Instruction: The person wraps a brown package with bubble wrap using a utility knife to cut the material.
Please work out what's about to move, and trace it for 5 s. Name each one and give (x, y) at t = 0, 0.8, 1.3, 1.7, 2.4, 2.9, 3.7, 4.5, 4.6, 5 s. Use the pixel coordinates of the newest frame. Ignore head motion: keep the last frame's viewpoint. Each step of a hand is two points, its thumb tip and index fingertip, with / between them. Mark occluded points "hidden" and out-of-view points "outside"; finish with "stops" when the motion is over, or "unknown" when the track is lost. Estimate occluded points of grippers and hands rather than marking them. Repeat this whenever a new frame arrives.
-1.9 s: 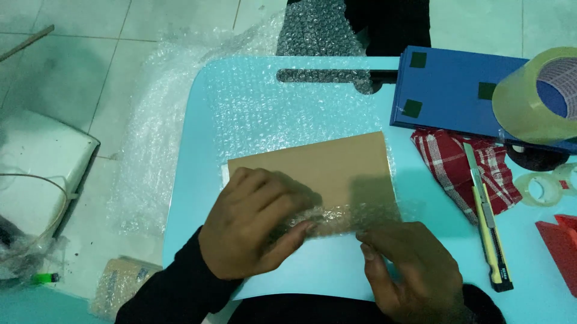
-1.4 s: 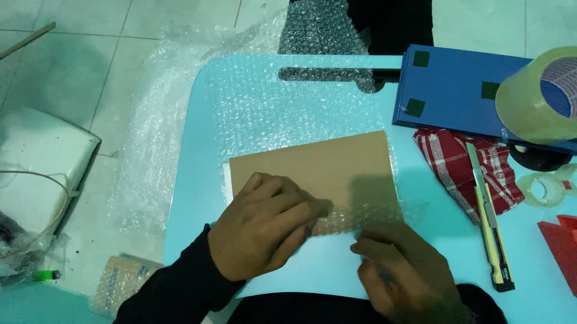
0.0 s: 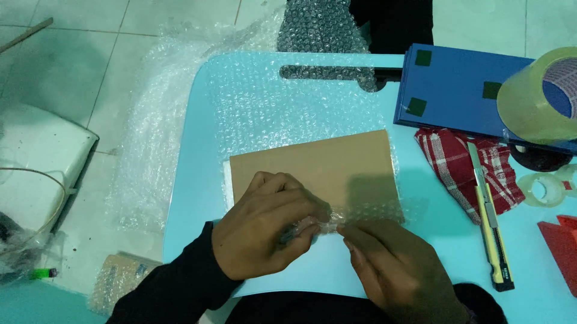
left hand: (310, 235)/(320, 219) (307, 237)/(305, 205) (307, 238)/(304, 211) (308, 236)/(304, 213) (307, 236)/(307, 205) (309, 235)/(306, 207) (308, 233)/(312, 205) (305, 206)/(311, 193) (306, 207)/(311, 193) (347, 267)/(358, 260)
right hand: (353, 251)/(347, 234) (333, 250)/(325, 225) (326, 245)/(325, 230) (331, 243)/(329, 231) (336, 240)/(335, 224) (330, 248)/(334, 220) (363, 224)/(369, 218) (412, 260)/(401, 247) (407, 256)/(395, 241) (365, 262)/(354, 239)

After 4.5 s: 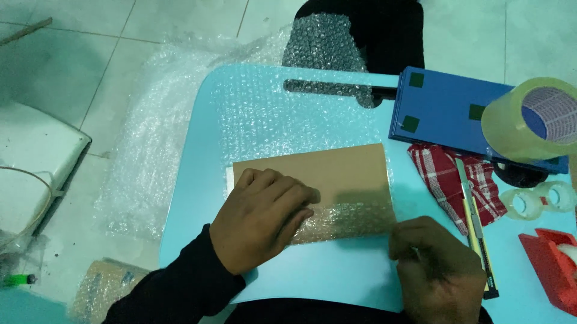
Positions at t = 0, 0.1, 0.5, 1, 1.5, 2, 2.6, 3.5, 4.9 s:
left hand: (308, 213)/(314, 201) (309, 214)/(314, 201) (348, 272)/(359, 265) (337, 258)/(340, 253) (337, 255)/(340, 258) (341, 269)/(348, 265) (338, 256)/(347, 250) (337, 264)/(353, 262) (340, 261)/(343, 254)
right hand: (406, 269)/(397, 256) (401, 265)/(391, 250) (362, 270)/(353, 247) (358, 263)/(340, 243) (362, 263)/(339, 232) (349, 268)/(348, 263) (360, 262)/(335, 235) (358, 255)/(350, 245) (351, 217)/(340, 230)

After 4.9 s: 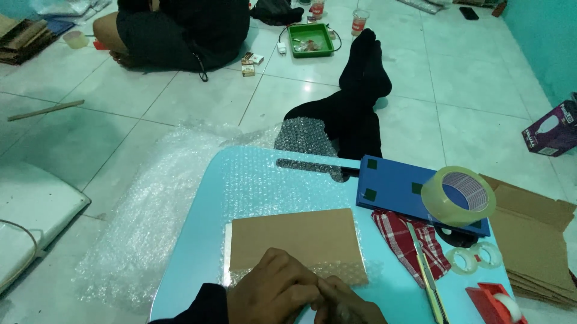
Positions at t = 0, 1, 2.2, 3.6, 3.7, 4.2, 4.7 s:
left hand: (314, 305)/(316, 298) (307, 295)/(313, 291) (316, 304)/(314, 298) (315, 300)/(315, 291) (318, 302)/(315, 295) (312, 299)/(312, 292) (308, 301)/(316, 289)
right hand: (326, 279)/(317, 292) (321, 304)/(310, 289) (437, 315)/(422, 281) (456, 287)/(448, 280) (453, 283)/(450, 282) (513, 305)/(494, 290) (559, 300)/(538, 282)

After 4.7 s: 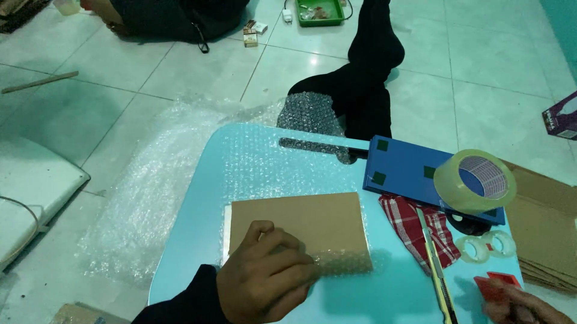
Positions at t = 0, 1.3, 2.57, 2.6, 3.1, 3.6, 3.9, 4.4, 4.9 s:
red tape dispenser: (497, 288) (570, 294) (555, 313) (556, 314) outside (434, 147) (352, 125) (362, 166) (388, 145)
clear bubble wrap sheet: (294, 189) (292, 251) stops
left hand: (308, 286)/(316, 275) (461, 295)/(456, 292) (521, 280)/(541, 279) (522, 280)/(541, 279) (486, 258)/(557, 242) (340, 183)/(412, 118) (303, 175)/(345, 95) (332, 177)/(376, 125) (325, 169)/(373, 115)
right hand: (565, 284)/(545, 266) outside outside outside outside outside (498, 165)/(478, 124) (400, 182)/(410, 174) (478, 180)/(480, 178)

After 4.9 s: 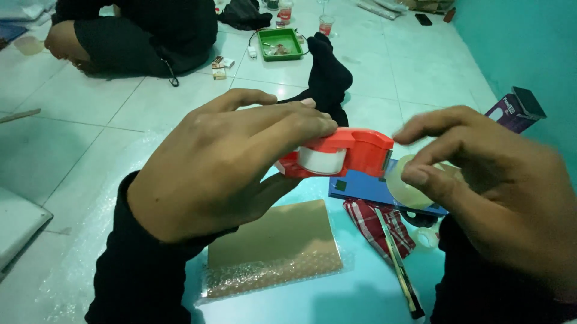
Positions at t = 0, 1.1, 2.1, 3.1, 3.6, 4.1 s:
red tape dispenser: (336, 153) (346, 160) (330, 169) (342, 183) (369, 256) (362, 268)
left hand: (294, 179)/(326, 131) (333, 164)/(337, 126) (292, 157)/(310, 135) (347, 179)/(345, 171) (373, 262)/(379, 249) (382, 203)/(399, 163)
right hand: (414, 180)/(417, 179) (408, 203)/(411, 197) (407, 196)/(450, 135) unknown

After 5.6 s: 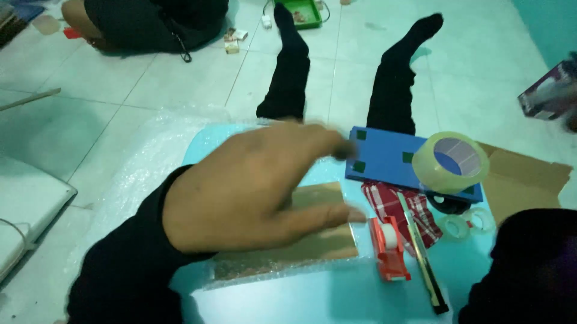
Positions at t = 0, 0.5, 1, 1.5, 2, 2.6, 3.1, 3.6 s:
clear bubble wrap sheet: (275, 259) (275, 189) (268, 185) (257, 185) (261, 184) stops
left hand: (351, 225)/(345, 157) (277, 269)/(280, 258) (272, 248)/(259, 250) (268, 253)/(263, 225) (270, 252)/(264, 215) (269, 251)/(271, 198) (271, 254)/(267, 203) (270, 253)/(268, 204)

